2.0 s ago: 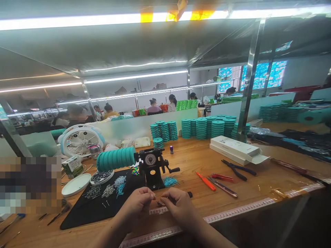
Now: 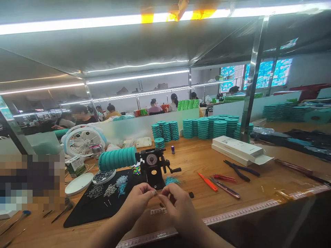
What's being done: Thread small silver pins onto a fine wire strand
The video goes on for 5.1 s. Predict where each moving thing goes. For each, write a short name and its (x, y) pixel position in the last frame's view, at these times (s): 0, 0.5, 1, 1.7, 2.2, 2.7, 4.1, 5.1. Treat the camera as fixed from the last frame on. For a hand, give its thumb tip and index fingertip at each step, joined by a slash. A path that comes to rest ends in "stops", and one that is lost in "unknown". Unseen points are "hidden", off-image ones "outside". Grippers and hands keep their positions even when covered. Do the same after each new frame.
fine wire strand with small pins: (157, 194) (156, 196) (157, 195) (155, 184) (155, 197) (156, 191) stops
left hand: (156, 190)/(154, 195) (155, 192)/(152, 196) (157, 192)/(156, 196) (153, 191)/(157, 197) (153, 195)/(152, 199) (156, 194)/(156, 200) (158, 193)/(157, 200) (154, 201)/(156, 205)
right hand: (163, 194)/(163, 198) (159, 202)/(158, 204) (163, 198)/(161, 210) (159, 179)/(158, 186) (156, 197)/(160, 204) (162, 192)/(155, 196) (161, 195)/(158, 203) (160, 185)/(162, 187)

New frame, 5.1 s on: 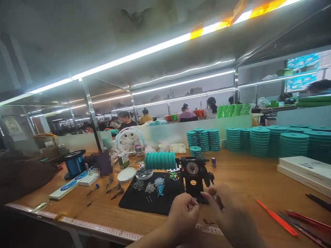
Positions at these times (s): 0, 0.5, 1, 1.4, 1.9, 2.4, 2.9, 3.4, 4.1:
fine wire strand with small pins: (199, 200) (200, 210) (201, 213) (200, 209) (197, 192) (196, 204) (194, 195) (195, 206) (194, 194)
left hand: (196, 208)/(199, 213) (197, 209)/(196, 210) (198, 208)/(196, 210) (198, 206)/(199, 209) (196, 205)/(201, 212) (194, 200)/(193, 204) (196, 204)/(199, 210) (193, 201)/(192, 205) (194, 204)/(195, 210)
right hand: (205, 193)/(207, 196) (200, 215)/(201, 221) unknown

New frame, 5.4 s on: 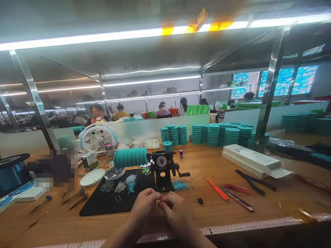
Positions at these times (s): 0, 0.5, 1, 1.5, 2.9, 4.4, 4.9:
fine wire strand with small pins: (160, 198) (160, 186) (159, 199) (160, 188) (160, 197) (170, 191) (170, 191)
left hand: (157, 194)/(156, 198) (161, 202)/(165, 202) (157, 196)/(157, 199) (161, 201)/(164, 202) (160, 192)/(156, 198) (171, 189)/(169, 193) (170, 191)/(167, 193)
right hand: (163, 201)/(162, 209) (162, 182)/(159, 187) (163, 202)/(160, 210) (161, 181)/(160, 186) (161, 201)/(164, 201) (171, 182)/(173, 187) (171, 185)/(174, 187)

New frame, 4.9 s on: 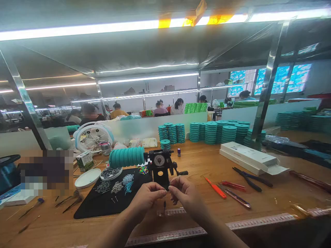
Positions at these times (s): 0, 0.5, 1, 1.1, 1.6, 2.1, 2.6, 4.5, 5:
fine wire strand with small pins: (167, 192) (166, 193) (161, 209) (161, 212) (159, 210) (155, 213) (157, 213) (147, 226) (154, 222)
left hand: (168, 191)/(164, 194) (167, 195)/(164, 199) (165, 209)/(162, 220) (164, 211)/(161, 224) (159, 213)/(156, 228) (154, 211)/(153, 226) (155, 212)/(155, 224) unknown
right hand: (168, 186)/(171, 187) (169, 186)/(171, 193) (160, 206)/(165, 213) (159, 208)/(165, 216) (169, 197)/(163, 198) (160, 205)/(160, 206) (159, 212)/(167, 218) (149, 231)/(150, 238) (152, 224)/(156, 238)

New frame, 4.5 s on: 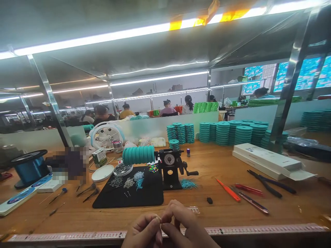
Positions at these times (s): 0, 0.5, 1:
fine wire strand with small pins: (160, 219) (166, 215) (163, 212)
right hand: (162, 223)/(163, 230) (165, 217)/(168, 231) (168, 214)/(171, 225)

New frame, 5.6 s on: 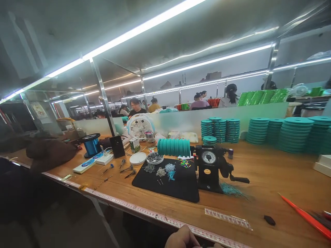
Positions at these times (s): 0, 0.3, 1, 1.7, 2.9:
fine wire strand with small pins: hidden (199, 234) (206, 232) (201, 232) outside

